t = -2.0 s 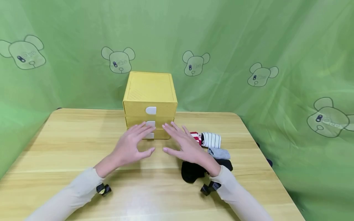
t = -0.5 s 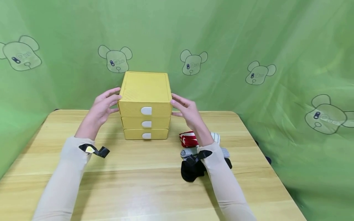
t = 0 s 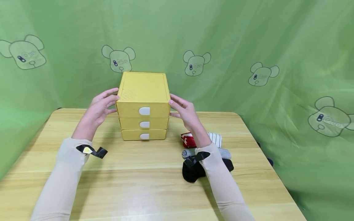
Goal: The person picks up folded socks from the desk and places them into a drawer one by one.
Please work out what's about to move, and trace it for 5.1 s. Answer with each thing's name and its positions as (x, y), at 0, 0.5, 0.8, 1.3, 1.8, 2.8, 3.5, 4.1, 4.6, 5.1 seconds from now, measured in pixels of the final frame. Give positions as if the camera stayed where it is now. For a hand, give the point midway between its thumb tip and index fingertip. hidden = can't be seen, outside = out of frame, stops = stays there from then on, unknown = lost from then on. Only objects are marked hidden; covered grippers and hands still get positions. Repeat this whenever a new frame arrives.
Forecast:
yellow drawer with white handle: (144, 110) (144, 110) (144, 110) (144, 110) (143, 111) (143, 120) (143, 127) stops
right hand: (179, 98) (182, 100) (175, 114) (157, 112) (153, 112) (154, 131) (154, 144) (159, 163) (195, 119) (195, 130)

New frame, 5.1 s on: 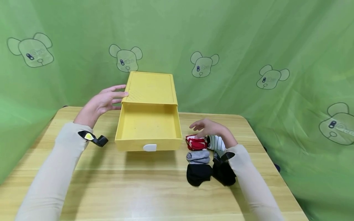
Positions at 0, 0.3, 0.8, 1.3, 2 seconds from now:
red and white striped socks: (197, 142) (197, 142) (197, 143) (196, 140) (197, 117)
right hand: (200, 132) (200, 136) (202, 141) (201, 136) (204, 113)

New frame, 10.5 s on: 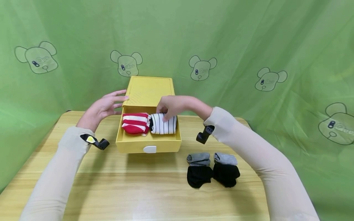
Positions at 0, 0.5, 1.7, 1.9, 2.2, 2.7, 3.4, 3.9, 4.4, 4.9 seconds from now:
yellow drawer with white handle: (149, 131) (149, 131) (149, 131) (149, 131) (149, 131) (149, 131) (149, 131) (150, 127) (148, 122) (149, 119)
right hand: (171, 120) (169, 120) (164, 115) (159, 125) (158, 145) (155, 166) (154, 152) (155, 145) (155, 132) (156, 125)

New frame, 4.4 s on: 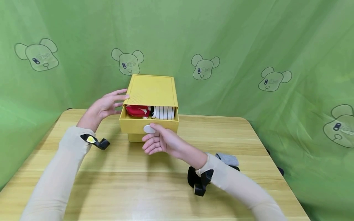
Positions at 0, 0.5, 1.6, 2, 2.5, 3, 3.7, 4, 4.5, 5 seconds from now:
yellow drawer with white handle: (149, 122) (150, 118) (151, 113) stops
yellow drawer with white handle: hidden (150, 127) (150, 127) (150, 127) (150, 127) (150, 126) (150, 127) (150, 130) (149, 137) (149, 141)
right hand: (155, 132) (157, 124) (158, 118) (160, 127) (160, 130) (158, 129) (158, 130) (158, 135) (157, 148) (157, 159)

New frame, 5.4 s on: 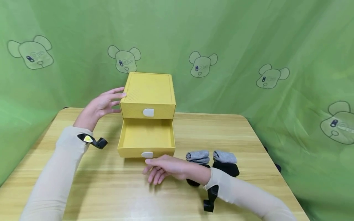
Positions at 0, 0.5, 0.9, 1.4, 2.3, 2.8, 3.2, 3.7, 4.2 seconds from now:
folded gray socks: (198, 157) (198, 157) (198, 157) (197, 158) (195, 153) (194, 142) (186, 124) (152, 119) (140, 123)
right hand: (154, 168) (185, 150) (204, 144) (205, 154) (206, 150) (201, 142) (193, 125) (165, 118) (152, 122)

